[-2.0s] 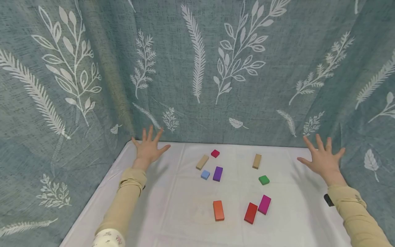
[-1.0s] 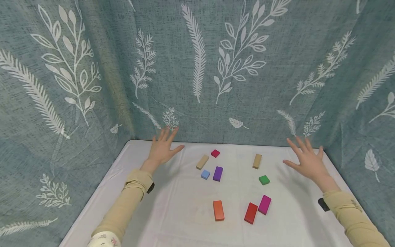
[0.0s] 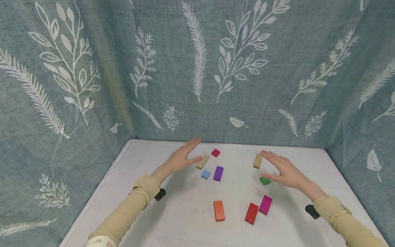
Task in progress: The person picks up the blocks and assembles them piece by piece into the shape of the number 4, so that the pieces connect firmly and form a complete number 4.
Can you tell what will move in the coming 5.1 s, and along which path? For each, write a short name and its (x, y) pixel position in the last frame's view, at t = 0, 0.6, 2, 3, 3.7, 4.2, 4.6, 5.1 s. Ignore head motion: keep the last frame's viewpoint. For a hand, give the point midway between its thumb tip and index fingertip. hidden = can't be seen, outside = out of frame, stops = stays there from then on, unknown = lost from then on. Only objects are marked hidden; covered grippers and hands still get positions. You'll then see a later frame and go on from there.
orange rectangular block: (219, 211) (219, 211) (220, 209) (219, 208) (225, 196) (234, 191) (236, 190) (239, 191)
red rectangular block: (251, 213) (251, 213) (251, 212) (251, 209) (251, 199) (254, 196) stops
left hand: (194, 147) (205, 165) (214, 206) (212, 205) (218, 195) (226, 189) (229, 188) (231, 189)
right hand: (252, 163) (246, 176) (242, 209) (240, 207) (242, 197) (244, 194) stops

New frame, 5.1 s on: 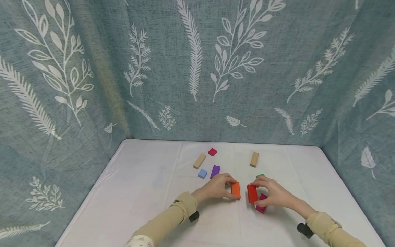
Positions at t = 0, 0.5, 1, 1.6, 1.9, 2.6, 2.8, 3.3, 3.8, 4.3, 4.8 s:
red rectangular block: (252, 193) (251, 194) (250, 194) (249, 195) (249, 196) (241, 204) (240, 206) (239, 207) stops
right hand: (243, 192) (242, 193) (240, 193) (240, 192) (239, 193) (231, 202) (230, 203) (229, 205) (229, 205) (229, 206) (235, 198)

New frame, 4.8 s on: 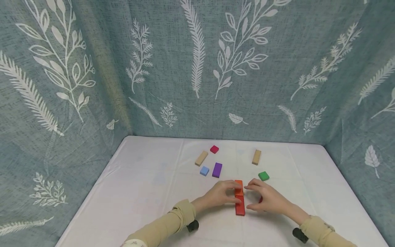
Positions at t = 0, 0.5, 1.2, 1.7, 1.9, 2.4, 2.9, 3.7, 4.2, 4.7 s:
small green square block: (264, 176) (264, 176) (264, 176) (264, 176) (264, 176) (264, 176) (263, 176) (262, 176) (259, 171) (252, 167)
right hand: (236, 196) (243, 186) (252, 175) (259, 169) (258, 170) (257, 173) (256, 174) (255, 175) (253, 171) (246, 167)

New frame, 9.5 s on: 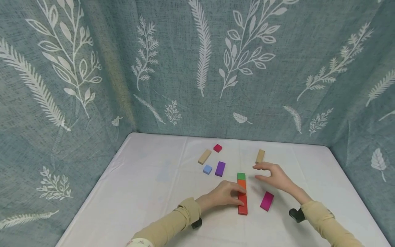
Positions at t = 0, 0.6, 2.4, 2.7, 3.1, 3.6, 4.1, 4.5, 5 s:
magenta rectangular block: (267, 201) (267, 201) (264, 200) (264, 198) (265, 190) (268, 181) (269, 170) (267, 162) (261, 166)
right hand: (245, 171) (258, 175) (256, 195) (256, 195) (259, 188) (262, 180) (262, 169) (261, 163) (255, 165)

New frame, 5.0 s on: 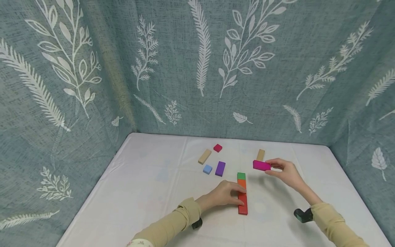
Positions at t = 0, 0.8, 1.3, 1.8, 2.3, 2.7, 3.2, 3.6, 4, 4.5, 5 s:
magenta rectangular block: (262, 165) (256, 174) (254, 177) stops
right hand: (255, 165) (250, 173) (248, 175) (247, 176) (247, 176) (246, 176) (247, 174) (253, 162) (255, 158) (257, 154) (256, 153)

